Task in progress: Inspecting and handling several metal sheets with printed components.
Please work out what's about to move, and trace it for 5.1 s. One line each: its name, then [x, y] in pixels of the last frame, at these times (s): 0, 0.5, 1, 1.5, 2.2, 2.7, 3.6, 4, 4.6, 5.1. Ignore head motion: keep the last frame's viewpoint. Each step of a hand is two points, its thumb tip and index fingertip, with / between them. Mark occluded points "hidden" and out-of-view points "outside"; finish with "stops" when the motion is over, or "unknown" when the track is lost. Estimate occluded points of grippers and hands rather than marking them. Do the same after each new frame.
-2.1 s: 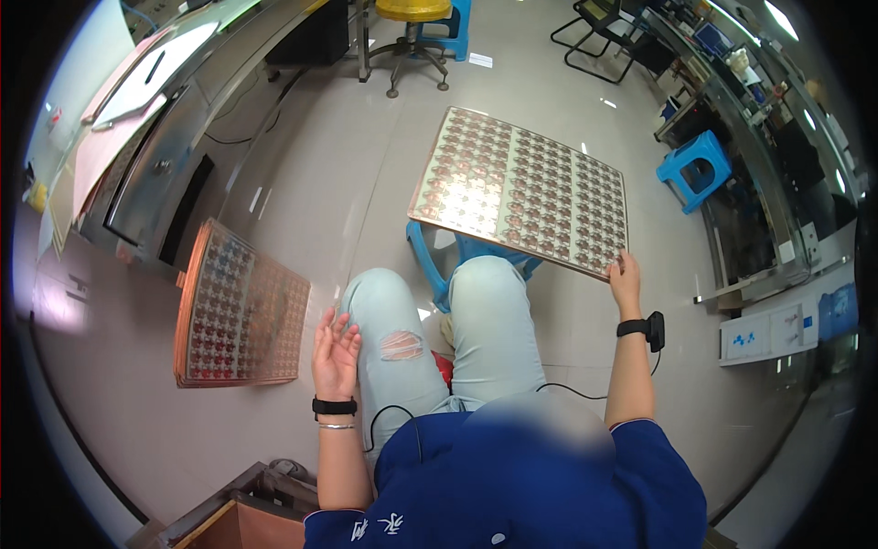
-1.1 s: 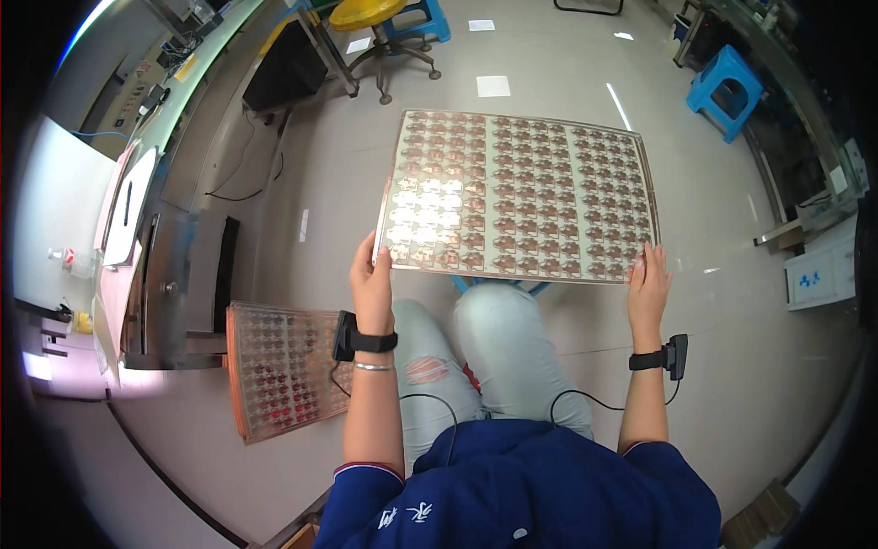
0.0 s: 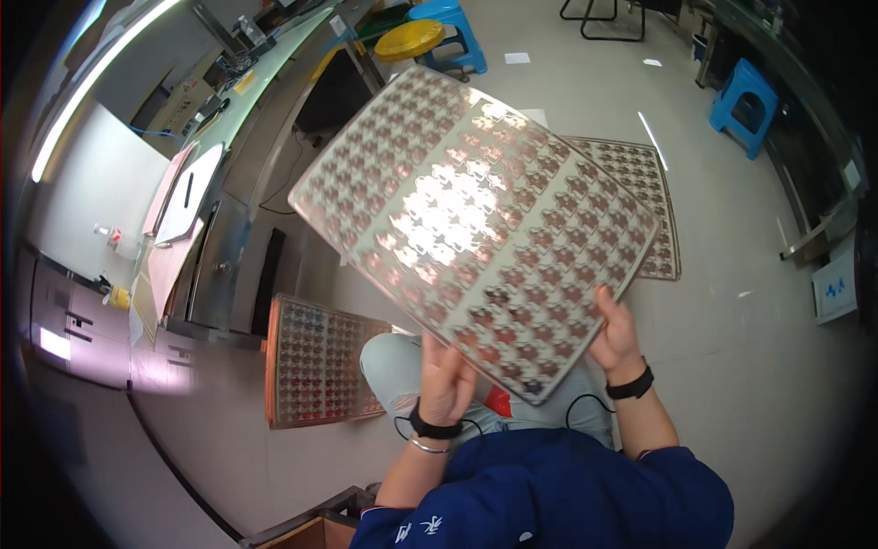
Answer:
copper-patterned printed sheet: [469, 226] [500, 257] [516, 211] [503, 269] [502, 293] [508, 291] [535, 333] [531, 302] [531, 303] [519, 294]
left hand: [447, 342]/[430, 308] [391, 347]/[395, 315] [419, 350]/[423, 320] [369, 347]/[376, 340] [357, 346]/[364, 340] [355, 346]/[363, 340] [371, 335]/[353, 313] [364, 349]/[384, 324] [384, 362]/[381, 333] [372, 364]/[365, 345]
right hand: [607, 290]/[589, 273] [656, 259]/[619, 241] [593, 284]/[586, 254] [693, 267]/[679, 247] [650, 259]/[637, 250] [652, 258]/[636, 246] [675, 247]/[656, 231] [665, 247]/[641, 236] [678, 250]/[648, 239] [691, 241]/[663, 226]

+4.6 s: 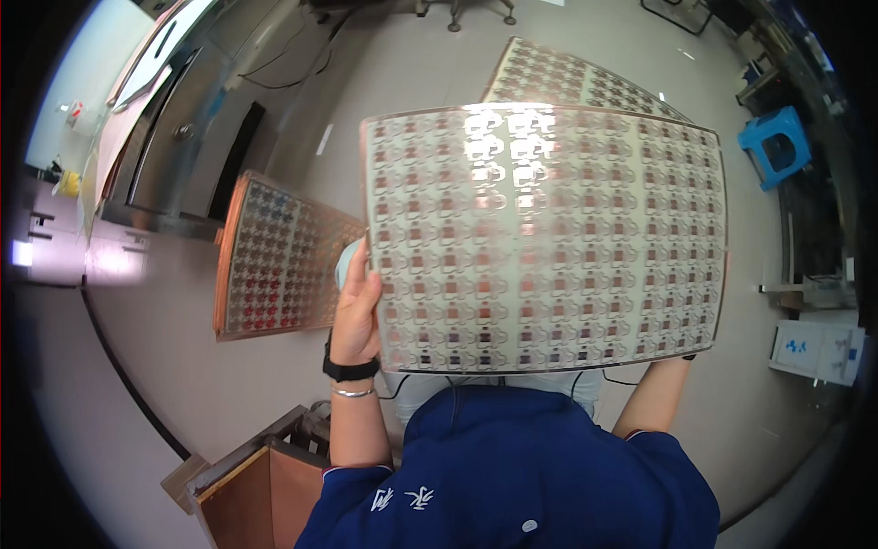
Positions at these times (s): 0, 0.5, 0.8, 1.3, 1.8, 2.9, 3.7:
copper-patterned printed sheet: [556, 237] [565, 217] [563, 211] [597, 244] [519, 267] [301, 261] [301, 261]
copper-patterned printed sheet: [576, 85] [576, 85] [576, 85] [576, 85] [576, 85] [576, 85] [619, 143]
left hand: [376, 274]/[373, 235] [354, 273]/[347, 246] [329, 275]/[329, 250] [325, 271]/[320, 244] [321, 310]/[334, 272] [321, 314]/[324, 299] [472, 277]/[485, 257]
right hand: [724, 242]/[696, 218] [740, 241]/[714, 212] [744, 246]/[721, 220] [758, 232]/[738, 204] [708, 230]/[683, 204] [682, 216]/[679, 190] [708, 266]/[716, 255]

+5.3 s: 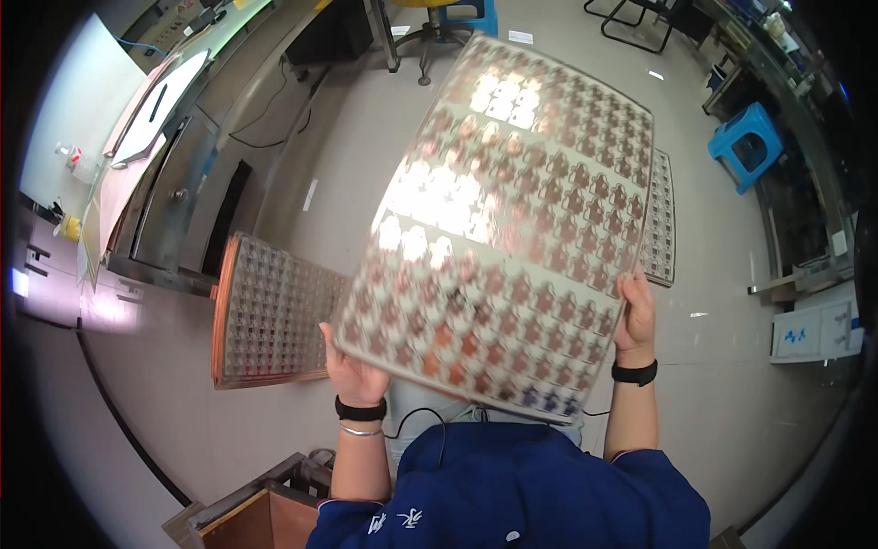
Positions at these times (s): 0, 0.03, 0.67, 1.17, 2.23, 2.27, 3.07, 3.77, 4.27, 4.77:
copper-patterned printed sheet: [505, 226] [507, 221] [462, 238] [471, 263] [489, 281] [490, 282] [443, 288] [391, 283] [255, 361] [368, 307]
left hand: [322, 324]/[363, 293] [328, 327]/[366, 294] [349, 336]/[345, 311] [323, 340]/[324, 331] [316, 339]/[320, 323] [317, 339]/[320, 323] [332, 335]/[339, 310] [324, 330]/[338, 305] [302, 329]/[289, 320] [282, 314]/[276, 289]
right hand: [628, 280]/[623, 247] [622, 278]/[618, 244] [689, 268]/[679, 242] [661, 271]/[646, 254] [639, 270]/[623, 257] [639, 270]/[622, 257] [652, 274]/[647, 267] [671, 274]/[659, 270] [705, 261]/[690, 238] [655, 269]/[629, 252]

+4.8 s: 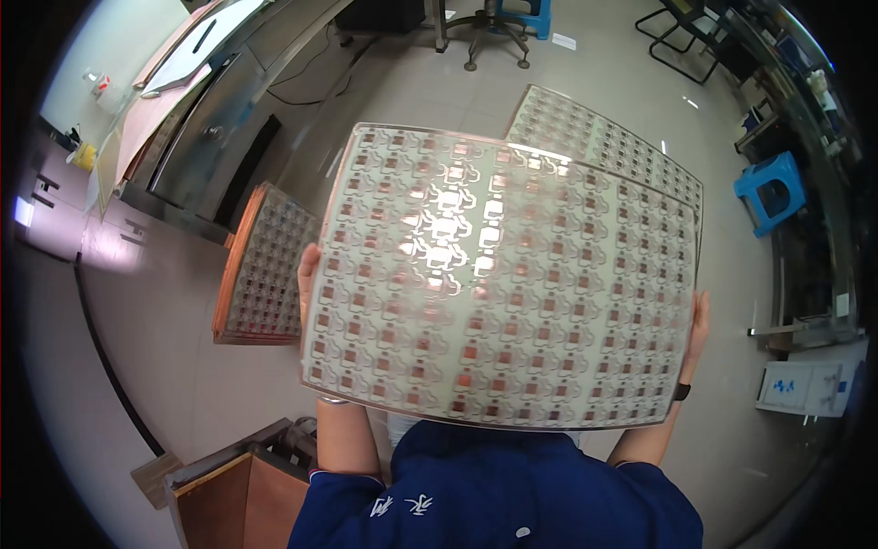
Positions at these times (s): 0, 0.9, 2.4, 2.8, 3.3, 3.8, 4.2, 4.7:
copper-patterned printed sheet: [510, 274] [490, 211] [530, 263] [541, 256] [561, 265] [562, 247] [541, 224] [542, 294]
left hand: [331, 272]/[326, 243] [403, 327]/[409, 290] [346, 303]/[354, 287] [336, 306]/[347, 291] [339, 306]/[349, 294] [329, 299]/[343, 290] [299, 302]/[304, 282] [350, 278]/[353, 252]
right hand: [695, 291]/[674, 271] [682, 279]/[645, 244] [697, 290]/[682, 269] [683, 278]/[665, 260] [679, 275]/[657, 258] [674, 282]/[660, 271] [704, 283]/[705, 266] [712, 270]/[691, 236]

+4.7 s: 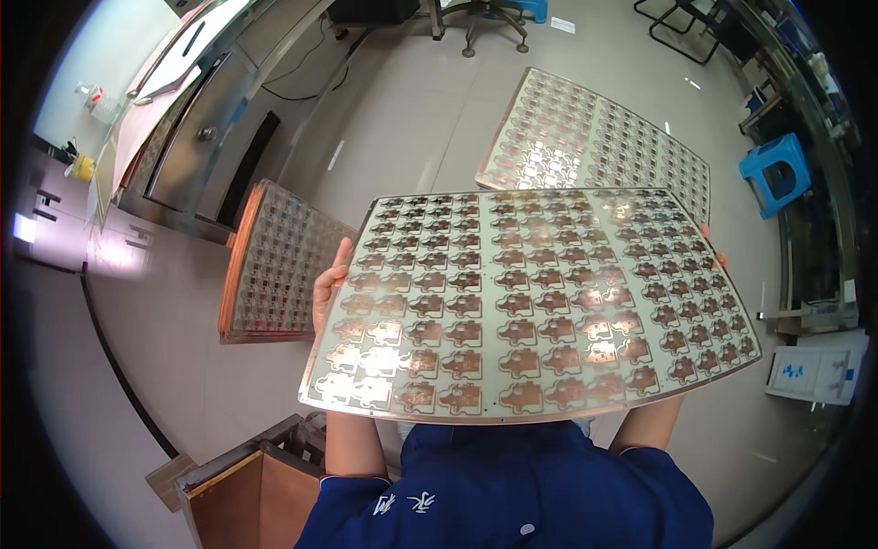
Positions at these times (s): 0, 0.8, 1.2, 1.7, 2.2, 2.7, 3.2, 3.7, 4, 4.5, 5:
copper-patterned printed sheet: [535, 288] [559, 259] [570, 246] [446, 269] [387, 286] [303, 269] stops
copper-patterned printed sheet: [601, 151] [601, 151] [601, 151] [601, 151] [601, 151] [601, 151] [608, 172] [617, 167] [616, 162] [598, 166] [557, 155]
left hand: [345, 276]/[347, 250] [357, 303]/[361, 277] [353, 307]/[350, 283] [316, 318]/[336, 297] [375, 345]/[375, 339] [315, 335]/[322, 322] [390, 227]/[396, 213] [480, 168]/[482, 163] [480, 175]/[482, 160] [394, 221]/[402, 203] [409, 219]/[414, 190]
right hand: [716, 257]/[694, 222] [722, 259]/[704, 229] [718, 262]/[718, 233] [651, 248]/[629, 216] [442, 301]/[442, 251] [605, 243]/[610, 212] [698, 268]/[709, 252] [687, 273]/[699, 259] [689, 274]/[699, 260] [723, 267]/[715, 252] [670, 236]/[655, 216]

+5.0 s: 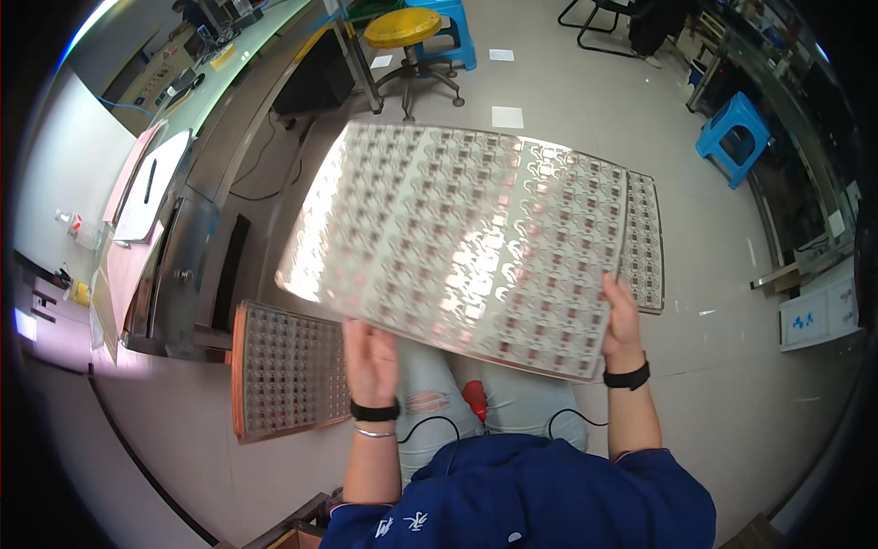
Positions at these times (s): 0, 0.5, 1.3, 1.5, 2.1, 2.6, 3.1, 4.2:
copper-patterned printed sheet: [469, 244] [457, 248] [495, 222] [490, 244] [474, 278] [478, 273] [469, 274] [476, 340]
left hand: [358, 329]/[359, 301] [378, 349]/[379, 310] [410, 343]/[406, 312] [375, 343]/[373, 319] [323, 352]/[331, 335] [321, 351]/[328, 336] [313, 350]/[323, 337] [310, 354]/[305, 340]
right hand: [605, 279]/[589, 262] [663, 263]/[617, 240] [611, 275]/[596, 249] [680, 260]/[669, 235] [643, 261]/[626, 248] [634, 262]/[620, 249] [632, 265]/[620, 257] [680, 246]/[677, 234]

